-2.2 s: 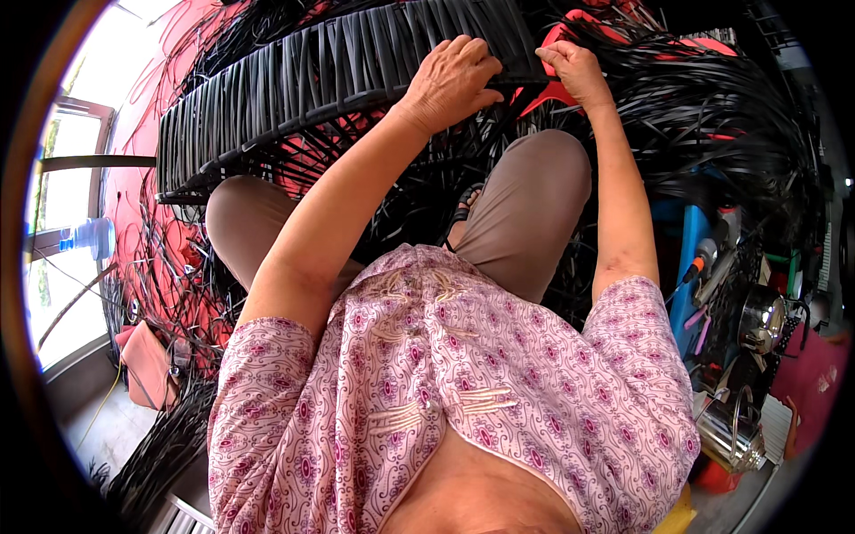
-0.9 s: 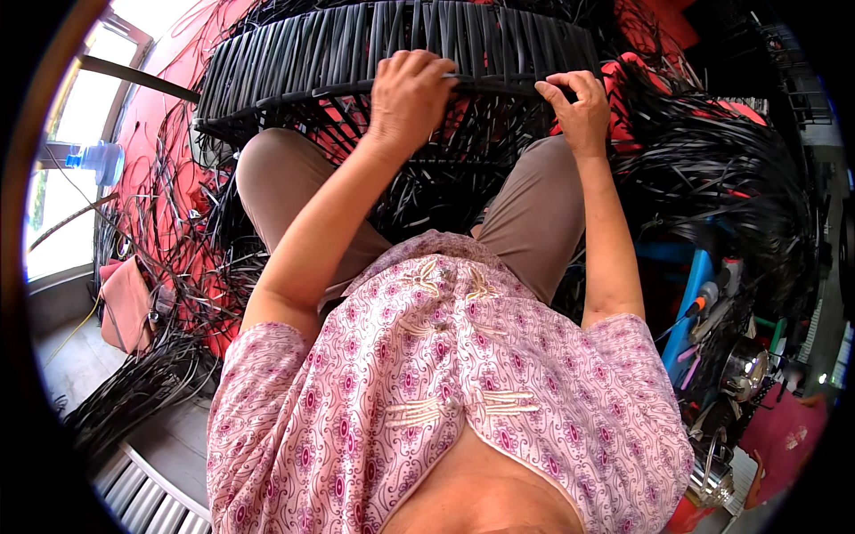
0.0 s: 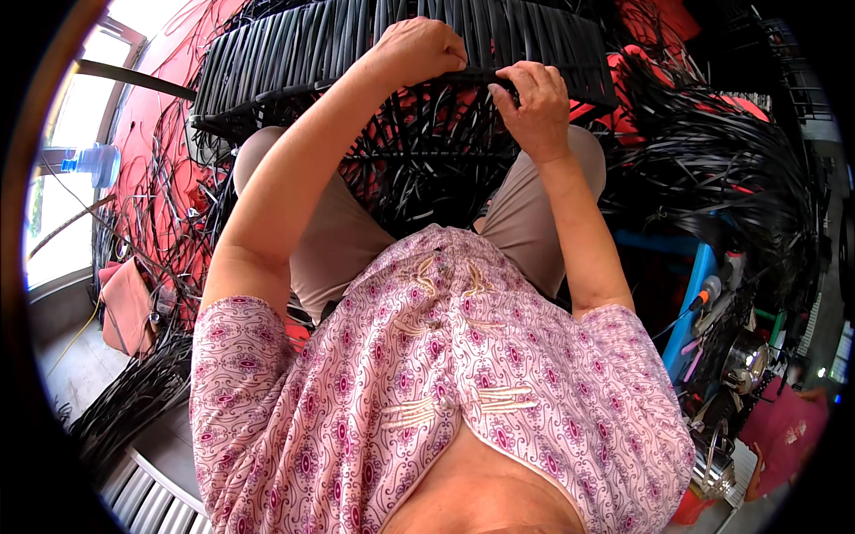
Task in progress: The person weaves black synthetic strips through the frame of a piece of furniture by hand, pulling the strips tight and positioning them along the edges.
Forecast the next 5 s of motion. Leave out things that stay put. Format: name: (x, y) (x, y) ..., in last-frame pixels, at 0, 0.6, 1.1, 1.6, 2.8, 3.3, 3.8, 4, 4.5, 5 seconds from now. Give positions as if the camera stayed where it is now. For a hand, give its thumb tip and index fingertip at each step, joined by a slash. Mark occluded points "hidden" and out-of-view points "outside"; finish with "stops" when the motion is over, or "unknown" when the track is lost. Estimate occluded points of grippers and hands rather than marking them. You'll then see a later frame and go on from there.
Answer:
black synthetic weaving strip: (480, 72) (481, 72) (485, 75) (491, 74) (407, 70) (413, 60) (415, 47) (485, 41) (458, 67) (466, 66)
left hand: (457, 64)/(454, 58) (452, 67)/(457, 62) (457, 69)/(450, 64) (456, 75)/(461, 65) (469, 110)/(477, 74) (471, 106)/(475, 71) (462, 110)/(475, 78) (461, 104)/(468, 75) (432, 70)/(430, 54) (424, 73)/(428, 59)
right hand: (496, 86)/(502, 75) (489, 87)/(500, 74) (487, 91)/(501, 79) (479, 88)/(500, 76) (418, 70)/(420, 59) (414, 55)/(419, 46) (419, 38)/(418, 36) (492, 32)/(495, 30) (498, 92)/(517, 69) (497, 92)/(518, 76)

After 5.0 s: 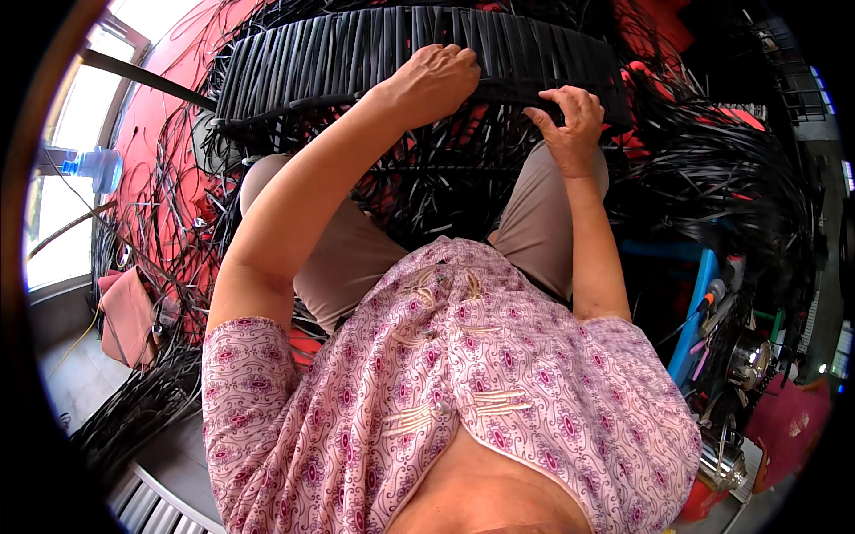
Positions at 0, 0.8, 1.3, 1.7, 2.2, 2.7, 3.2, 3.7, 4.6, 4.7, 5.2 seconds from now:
black synthetic weaving strip: (497, 84) (484, 75) (430, 79) (436, 82) (439, 77) (440, 67) (409, 80) (403, 85) (419, 84) (417, 81) (411, 81)
left hand: (457, 89)/(461, 76) (463, 75)/(460, 71) (403, 84)/(407, 65) (418, 96)/(416, 83) (419, 78)/(411, 76) (420, 84)/(423, 72) (379, 60)/(378, 53) (380, 102)/(378, 82) (385, 90)/(397, 76) (384, 89)/(394, 75) (388, 89)/(390, 79)
right hand: (526, 109)/(545, 95) (498, 86)/(508, 74) (453, 81)/(457, 74) (453, 79)/(459, 74) (449, 74)/(455, 71) (443, 74)/(449, 69) (430, 90)/(451, 75) (422, 100)/(456, 80) (429, 94)/(452, 76) (431, 84)/(444, 69) (420, 78)/(428, 72)

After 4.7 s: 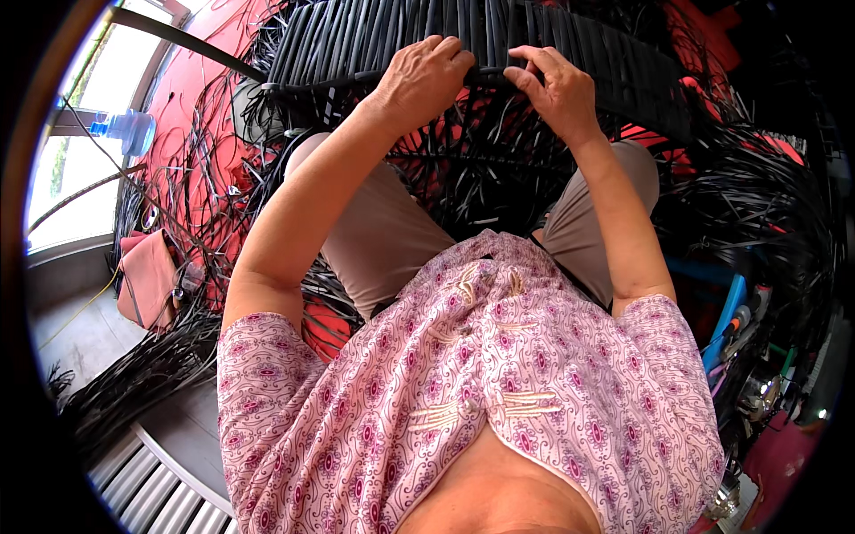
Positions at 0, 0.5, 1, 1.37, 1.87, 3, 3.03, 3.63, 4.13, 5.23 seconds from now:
black synthetic weaving strip: (490, 71) (483, 70) (482, 66) (482, 65) (455, 60) (444, 75) (445, 76) (423, 74) (429, 76) (430, 69)
left hand: (455, 74)/(468, 61) (459, 74)/(461, 64) (463, 64)/(458, 60) (466, 65)/(457, 57) (441, 48)/(439, 41) (436, 70)/(435, 62) (436, 70)/(435, 62) (389, 45)/(392, 37) (404, 66)/(401, 59) (416, 65)/(409, 61)
right hand: (505, 76)/(519, 63) (494, 68)/(501, 63) (495, 66)/(506, 61) (493, 92)/(506, 67) (465, 77)/(481, 56) (449, 84)/(457, 75) (448, 84)/(457, 75) (445, 83)/(457, 75) (444, 84)/(462, 77) (444, 71)/(453, 67)

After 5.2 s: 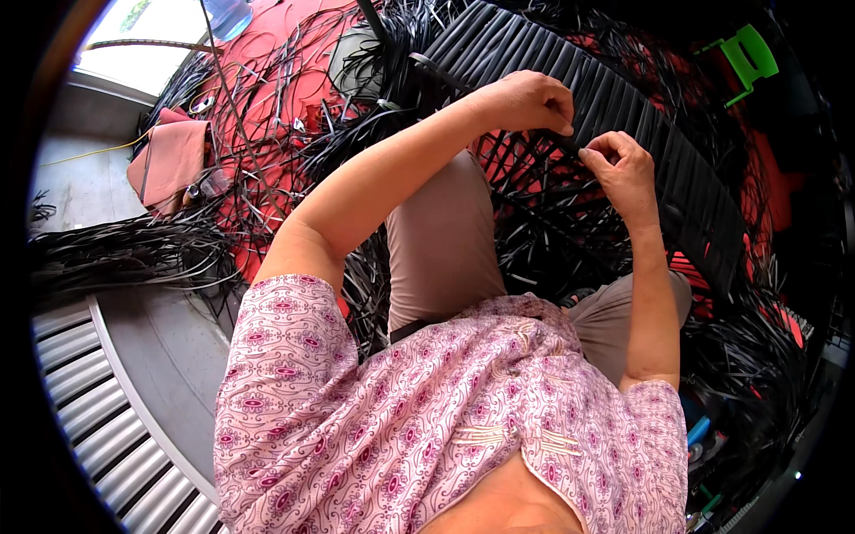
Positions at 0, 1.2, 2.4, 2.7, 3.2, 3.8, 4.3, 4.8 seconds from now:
black synthetic weaving strip: (574, 143) (512, 103) (506, 104) (515, 79) stops
left hand: (567, 132)/(560, 123) (430, 44)/(416, 52) (430, 49)/(426, 44) (434, 24)/(427, 20) (417, 32)/(417, 26) (419, 55)/(403, 56) (421, 58)/(408, 57) (426, 55)/(413, 49)
right hand: (586, 152)/(593, 152) (594, 130)/(602, 142) (593, 128)/(602, 142) (590, 128)/(601, 141) (592, 147)/(598, 144) (592, 162)/(600, 161) (590, 153)/(599, 153) (602, 134)/(606, 139)

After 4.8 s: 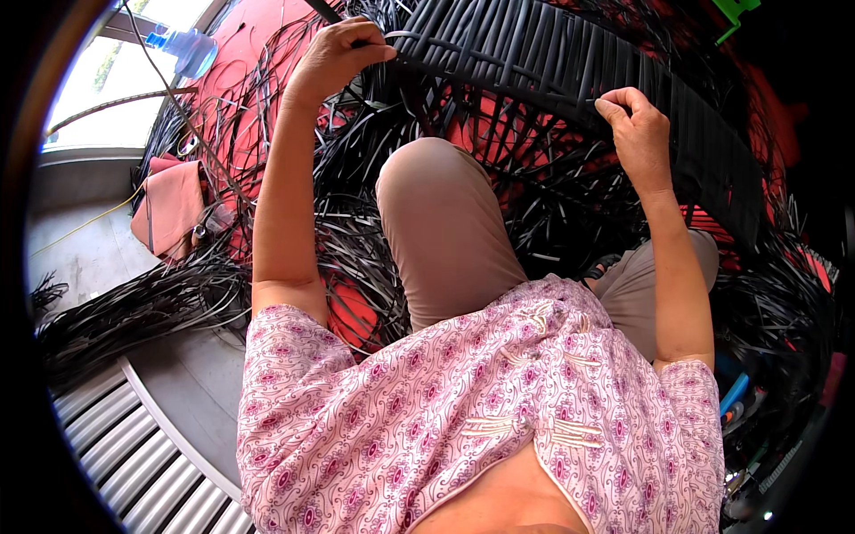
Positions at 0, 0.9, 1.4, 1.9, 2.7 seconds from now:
black synthetic weaving strip: (497, 61) (453, 51) (445, 52) (441, 52) (439, 48)
left hand: (393, 52)/(378, 48) (388, 63)/(377, 66) (392, 63)/(380, 67) (395, 64)/(383, 66) (399, 58)/(393, 54)
right hand: (601, 99)/(606, 104) (504, 97)/(490, 78) (491, 97)/(489, 89) (492, 98)/(493, 99) (488, 91)/(494, 84)

